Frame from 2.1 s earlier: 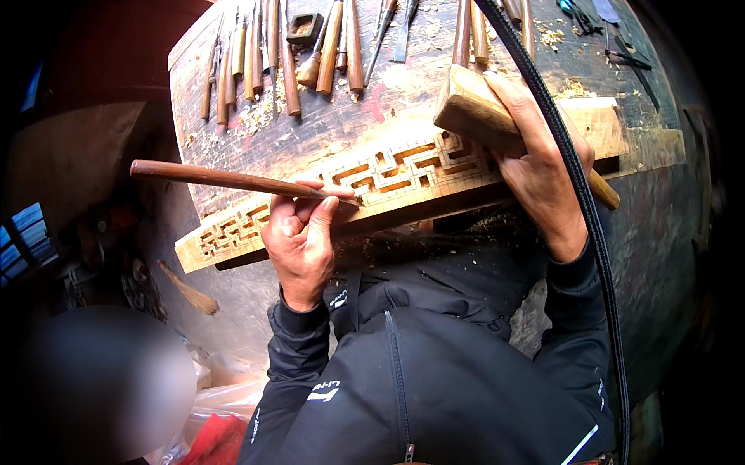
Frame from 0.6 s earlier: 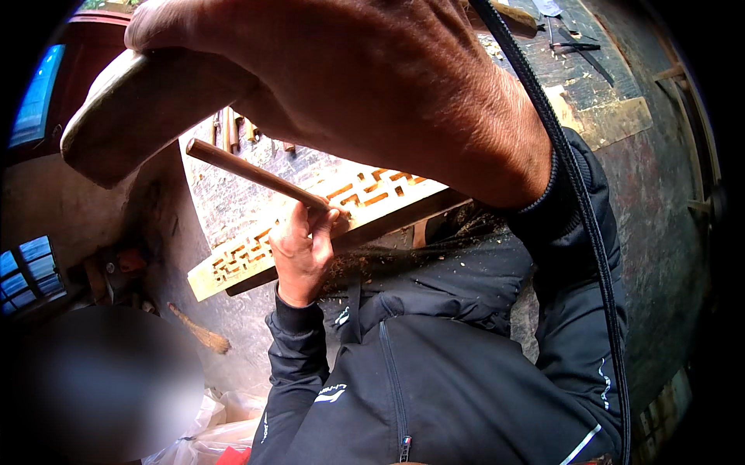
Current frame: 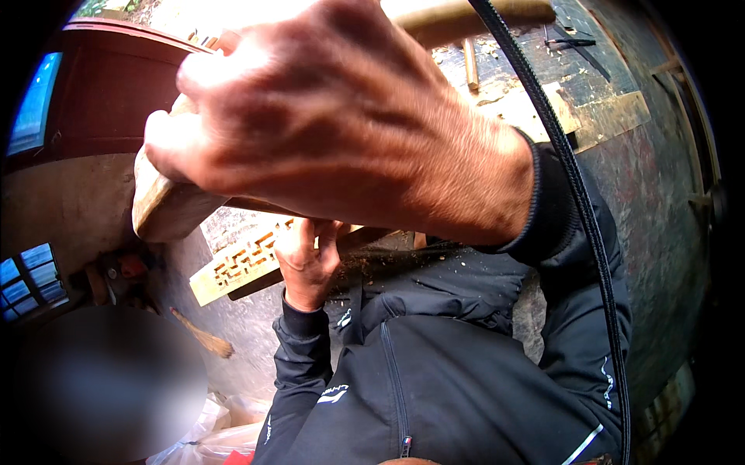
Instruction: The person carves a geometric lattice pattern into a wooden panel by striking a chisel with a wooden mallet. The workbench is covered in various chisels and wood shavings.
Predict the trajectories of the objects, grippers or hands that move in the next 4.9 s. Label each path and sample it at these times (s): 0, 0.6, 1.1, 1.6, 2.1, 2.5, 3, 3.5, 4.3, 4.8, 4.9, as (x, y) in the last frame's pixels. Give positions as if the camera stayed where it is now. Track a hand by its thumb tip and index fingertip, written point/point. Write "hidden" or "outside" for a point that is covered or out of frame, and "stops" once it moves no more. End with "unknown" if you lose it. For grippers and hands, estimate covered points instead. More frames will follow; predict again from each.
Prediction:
wooden mallet: (186, 192) (205, 175) (339, 101) (332, 107) (330, 107) (323, 110) (325, 13) (323, 79) (308, 76) (359, 77) (355, 77)
long straight wood-handled chisel: (262, 206) (248, 240) (278, 231) (295, 237) (294, 237) (295, 236) (337, 165) (359, 159) (370, 157) (296, 168) (296, 169)
left hand: (334, 221)/(329, 211) (319, 221)/(303, 211) (353, 207)/(329, 196) (368, 210)/(345, 197) (367, 210)/(348, 196) (367, 206)/(351, 195) (379, 191)/(371, 186) (381, 189)/(372, 181) (381, 192)/(372, 186) (367, 188)/(343, 176) (369, 188)/(345, 176)
right hand: (188, 141)/(154, 130) (259, 113)/(261, 104) (378, 117)/(378, 105) (375, 122)/(372, 109) (375, 125)/(371, 109) (374, 123)/(367, 107) (369, 84)/(355, 60) (348, 88)/(320, 58) (351, 85)/(316, 53) (391, 95)/(366, 62) (389, 98)/(363, 67)

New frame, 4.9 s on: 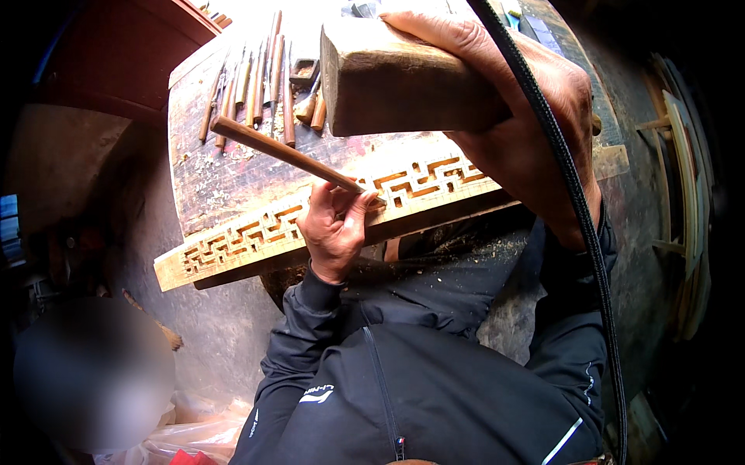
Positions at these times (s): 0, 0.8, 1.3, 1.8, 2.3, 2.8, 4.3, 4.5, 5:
wooden mallet: (410, 84) (397, 83) (358, 6) outside (355, 50) (416, 52) (299, 167) (237, 154) (309, 135)
long straight wood-handled chisel: (299, 160) (304, 156) (339, 147) (327, 145) (351, 144) (268, 183) (334, 201) (313, 199) (348, 181)
left hand: (367, 193)/(347, 177) (366, 196)/(351, 180) (375, 195)/(365, 181) (372, 193)/(363, 180) (381, 194)/(367, 180) (354, 192)/(342, 186) (374, 203)/(364, 192) stops
right hand: (432, 112)/(423, 77) (420, 111)/(406, 74) (367, 61)/(336, 15) (383, 58)/(350, 12) (376, 61)/(341, 9) (414, 88)/(383, 35) (361, 130)/(295, 73) (337, 126)/(276, 49) (375, 119)/(328, 32)

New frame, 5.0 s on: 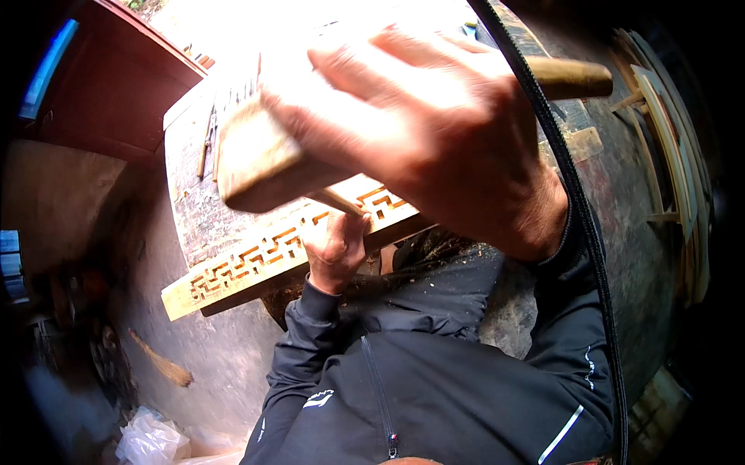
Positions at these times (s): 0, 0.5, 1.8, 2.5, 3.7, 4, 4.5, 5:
wooden mallet: (291, 157) (321, 161) (245, 225) (317, 158) outside (447, 73) (419, 156) (413, 170)
long straight wood-handled chisel: (335, 201) (323, 214) hidden (296, 217) (409, 186) (397, 183) (160, 317) (150, 325)
carved lattice wooden panel: (375, 209) (375, 209) (375, 209) (375, 209) (375, 209) (375, 209) (375, 209) (264, 261)
left hand: (363, 215)/(354, 209) (351, 217)/(344, 206) (357, 232)/(342, 208) (343, 216)/(332, 209) (382, 211)/(377, 208) (372, 215)/(364, 207) (185, 293)/(175, 295) (163, 304)/(158, 311)
right hand: (340, 140)/(296, 79) (368, 138)/(307, 86) (307, 172)/(296, 132) (352, 131)/(318, 79) (405, 82)/(383, 9) (429, 102)/(416, 40) (418, 178)/(413, 133) (420, 195)/(413, 153)

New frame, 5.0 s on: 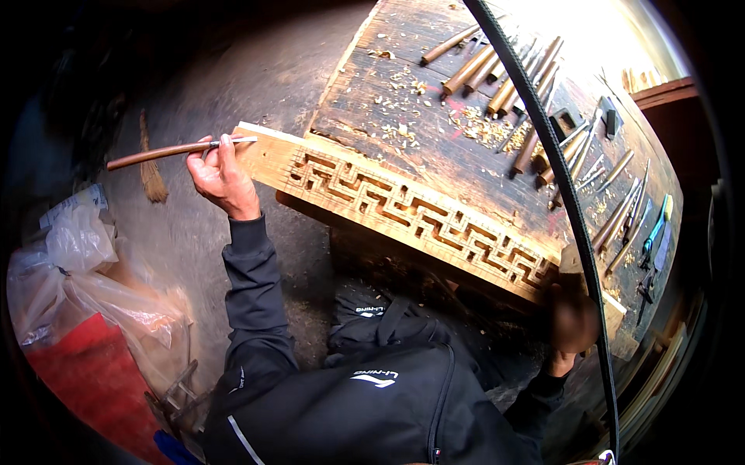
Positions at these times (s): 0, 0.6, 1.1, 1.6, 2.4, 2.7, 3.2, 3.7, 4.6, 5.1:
wooden mallet: (572, 270) (573, 275) (608, 299) (619, 299) (617, 295) (616, 296) (615, 297) stops
long straight wood-handled chisel: (184, 149) (185, 152) (233, 176) (255, 195) (277, 190) (282, 194) (288, 196) (307, 281) (288, 225) (335, 324)
carved lattice wooden panel: (413, 215) (422, 209) (479, 244) (483, 248) (473, 254) stops
left hand: (223, 138)/(207, 138) (219, 140)/(210, 146) (276, 172)/(262, 169) (327, 201)/(308, 186) (350, 211)/(339, 189) (357, 217)/(349, 198) (366, 220)/(365, 209) (377, 237)/(371, 225) (378, 240)/(372, 224) (387, 253)/(389, 251)
right hand: (555, 287)/(586, 264) (564, 279)/(590, 258) (596, 301)/(618, 287) (604, 301)/(627, 292) (604, 299)/(628, 292) (605, 299)/(628, 292) (604, 299)/(627, 293) (602, 301)/(624, 294) stops

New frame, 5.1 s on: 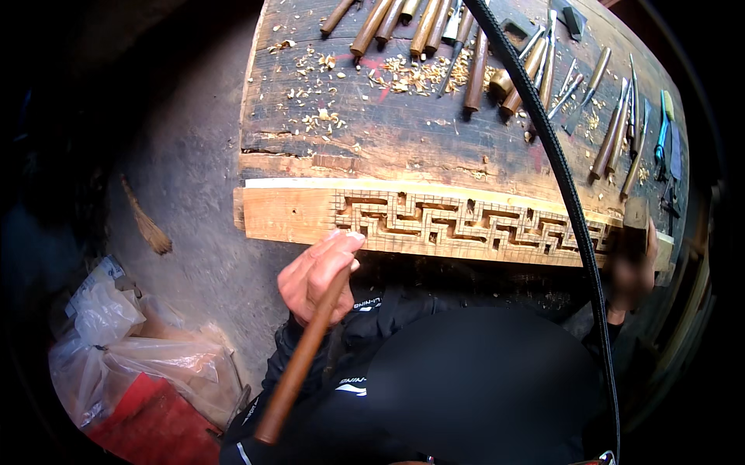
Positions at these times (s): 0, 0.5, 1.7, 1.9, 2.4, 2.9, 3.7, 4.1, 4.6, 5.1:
wooden mallet: (633, 227) (636, 226) (634, 228) (634, 229) (634, 226) (632, 228) (633, 225) (609, 197) (544, 173) (553, 186)
long straight wood-handled chisel: (310, 339) (235, 286) (341, 339) (347, 339) (331, 326) (210, 240) (208, 224) (204, 101) (350, 74) (387, 53)
carved lattice wooden panel: (448, 222) (448, 222) (448, 222) (448, 222) (448, 222) (448, 222) (495, 234) (512, 229) (490, 232) (490, 232)
left hand: (348, 251)/(345, 250) (300, 250)/(276, 244) (361, 267)/(340, 281) (361, 265)/(343, 280) (359, 260)/(335, 265) (257, 195)/(245, 192) (244, 201)/(246, 198) (251, 139)/(246, 145) (341, 131)/(326, 124) (382, 93)/(363, 91)
right hand: (620, 230)/(647, 217) (624, 234)/(646, 221) (621, 230)/(646, 219) (623, 232)/(650, 219) (623, 233)/(648, 218) (625, 234)/(632, 227) (626, 231)/(647, 211) (589, 216)/(611, 171) (538, 203)/(543, 144) (529, 209)/(555, 149)

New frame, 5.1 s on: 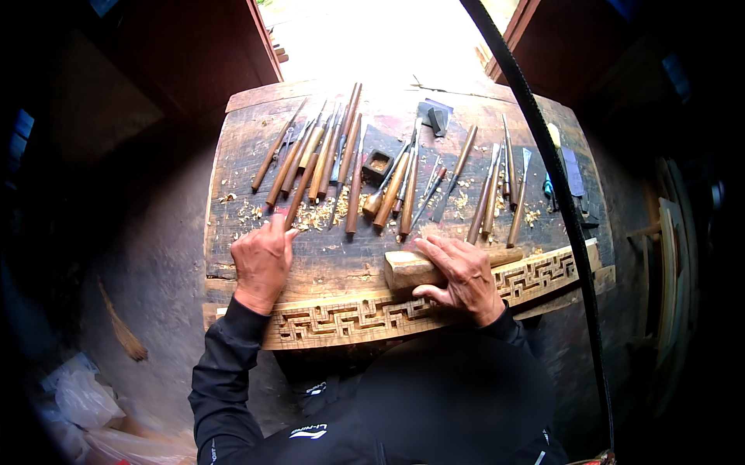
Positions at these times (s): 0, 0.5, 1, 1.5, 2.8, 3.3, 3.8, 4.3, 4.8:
long straight wood-handled chisel: (297, 200) (293, 219) stops
dark-handled bent chisel: (356, 180) (354, 172) (330, 203) (361, 145) (393, 314) (381, 315) (358, 317) (373, 325) (370, 321)
left hand: (296, 230)/(283, 232) (331, 207)/(324, 219) (296, 232)/(288, 230) (367, 170)/(364, 151) (397, 332)/(369, 301) (387, 331)/(363, 305) (375, 330)/(349, 307) (379, 333)/(361, 310) (378, 334)/(360, 308)
right hand: (414, 290)/(422, 240) (419, 279)/(428, 246) (418, 280)/(427, 246) (439, 248)/(446, 220) (450, 310)/(405, 329) (410, 319)/(383, 323) (322, 322)/(346, 335) (383, 381)/(365, 360) (365, 350)/(368, 348)

